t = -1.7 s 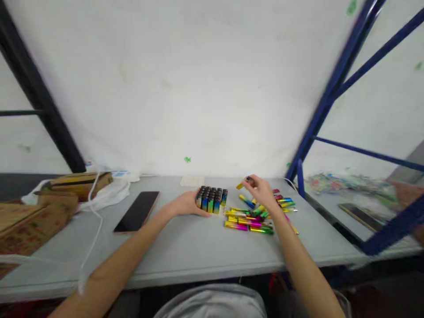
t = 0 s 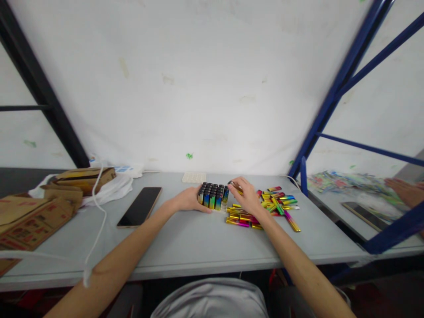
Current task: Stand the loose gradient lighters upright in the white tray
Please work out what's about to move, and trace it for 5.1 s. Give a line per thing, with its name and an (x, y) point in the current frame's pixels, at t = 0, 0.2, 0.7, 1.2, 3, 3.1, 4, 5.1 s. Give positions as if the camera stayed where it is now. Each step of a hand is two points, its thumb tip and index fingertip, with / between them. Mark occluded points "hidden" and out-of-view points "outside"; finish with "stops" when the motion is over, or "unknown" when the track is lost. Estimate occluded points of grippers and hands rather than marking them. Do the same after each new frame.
gold gradient lighter: (237, 187) (232, 194) (225, 196) stops
red-gold gradient lighter: hidden hidden hidden hidden hidden hidden (253, 180) (238, 185)
right hand: (229, 185)/(230, 188) (229, 186)/(230, 190) (225, 194)/(225, 193) (254, 172)/(249, 183) unknown

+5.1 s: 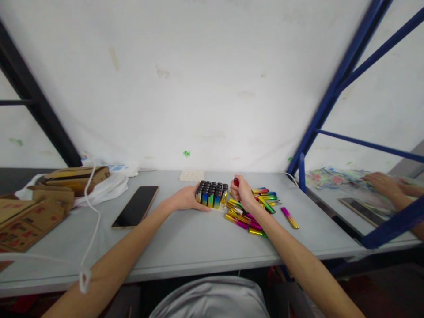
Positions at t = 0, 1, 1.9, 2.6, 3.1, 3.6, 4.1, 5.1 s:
red-gold gradient lighter: (236, 183) (225, 193) (223, 197) (224, 197) (224, 197) (224, 197) (224, 197) hidden
blue-gold gradient lighter: hidden hidden hidden (235, 194) (236, 182) (241, 183) (235, 184) (222, 199)
right hand: (233, 174)/(238, 187) (221, 186)/(226, 188) (219, 193)/(224, 193) (233, 195)/(236, 194) (235, 183)/(235, 183) (238, 170)/(235, 180) (228, 182)/(236, 192) (220, 194)/(220, 193)

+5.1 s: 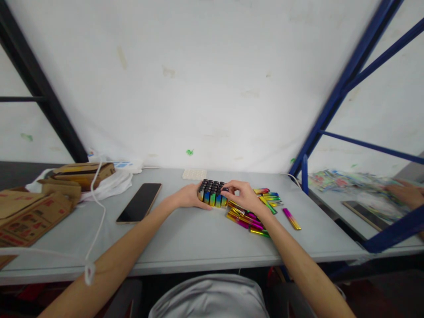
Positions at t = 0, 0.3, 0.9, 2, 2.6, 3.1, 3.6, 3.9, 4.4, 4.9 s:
white tray full of lighters: (213, 194) (213, 195) (213, 195) (224, 177) stops
white slotted tray: (194, 174) (194, 174) (194, 174) (194, 174) (198, 174) (213, 197) (228, 198) stops
red-gold gradient lighter: hidden hidden hidden (243, 190) (241, 180) (241, 178) (240, 181) (237, 183) (241, 181) (240, 181)
left hand: (211, 210)/(210, 191) (211, 210)/(209, 190) (211, 210)/(209, 190) (224, 189)/(217, 178) (192, 182)/(189, 176) (201, 209)/(202, 203) (217, 206)/(219, 189) (215, 206)/(213, 191) (218, 210)/(213, 195) (216, 212)/(213, 194)
right hand: (222, 193)/(222, 192) (222, 195)/(224, 192) (223, 197)/(224, 195) (238, 197)/(237, 188) (240, 184)/(239, 169) (235, 179)/(231, 174) (238, 172)/(235, 180) (237, 172)/(232, 179) (235, 179)/(240, 189) (232, 177)/(237, 187)

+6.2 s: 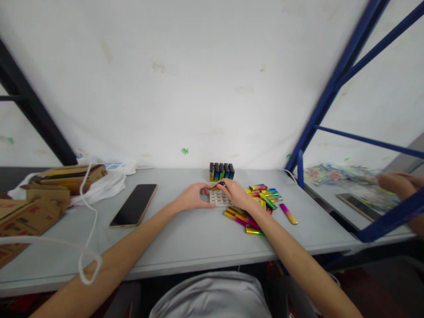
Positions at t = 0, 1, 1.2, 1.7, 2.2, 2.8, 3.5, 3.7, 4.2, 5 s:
red-gold gradient lighter: hidden (256, 186) (256, 186) (239, 175) (231, 179) (232, 184) (219, 187) (215, 186) stops
right hand: (217, 185)/(217, 189) (256, 189)/(251, 188) (256, 190)/(252, 190) (239, 173)/(236, 174) (225, 175)/(225, 183) (225, 181)/(231, 190) (216, 187)/(219, 191) (214, 188)/(216, 190) (211, 187)/(215, 187) (256, 188)/(253, 188)

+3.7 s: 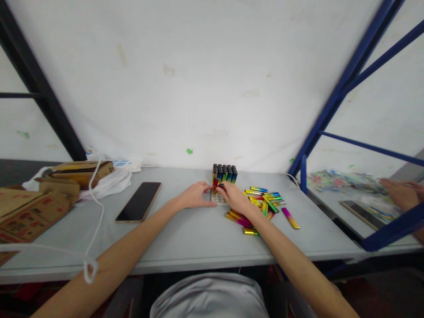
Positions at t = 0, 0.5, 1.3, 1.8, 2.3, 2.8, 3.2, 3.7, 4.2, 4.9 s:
blue-gold gradient lighter: hidden hidden (255, 188) (246, 177) (233, 179) (233, 186) (228, 187) (220, 189) (216, 188) (216, 188)
right hand: (217, 189)/(219, 191) (214, 188)/(218, 188) (259, 192)/(256, 191) (242, 176)/(242, 175) (228, 176)/(230, 185) (227, 183)/(231, 191) (221, 184)/(226, 192) (217, 189)/(220, 194) (223, 183)/(226, 191) (256, 196)/(255, 195)

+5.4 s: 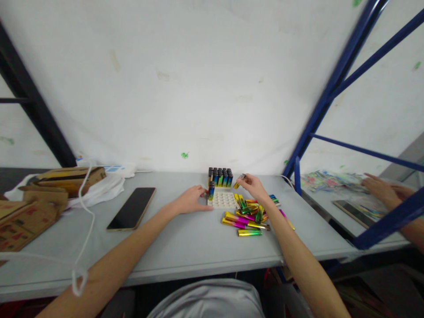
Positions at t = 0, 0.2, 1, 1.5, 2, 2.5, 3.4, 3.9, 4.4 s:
gold gradient lighter: (239, 181) (239, 181) (229, 190) (221, 189) (215, 194) (211, 196) stops
green-gold gradient lighter: hidden hidden hidden hidden hidden hidden (266, 201) (243, 180) (232, 187)
right hand: (237, 179)/(240, 183) (237, 175)/(236, 180) (227, 180)/(228, 194) (217, 187)/(216, 190) (213, 194)/(214, 193) (208, 198)/(212, 199) (263, 203)/(264, 204) (236, 177)/(238, 177) (226, 175)/(225, 181)

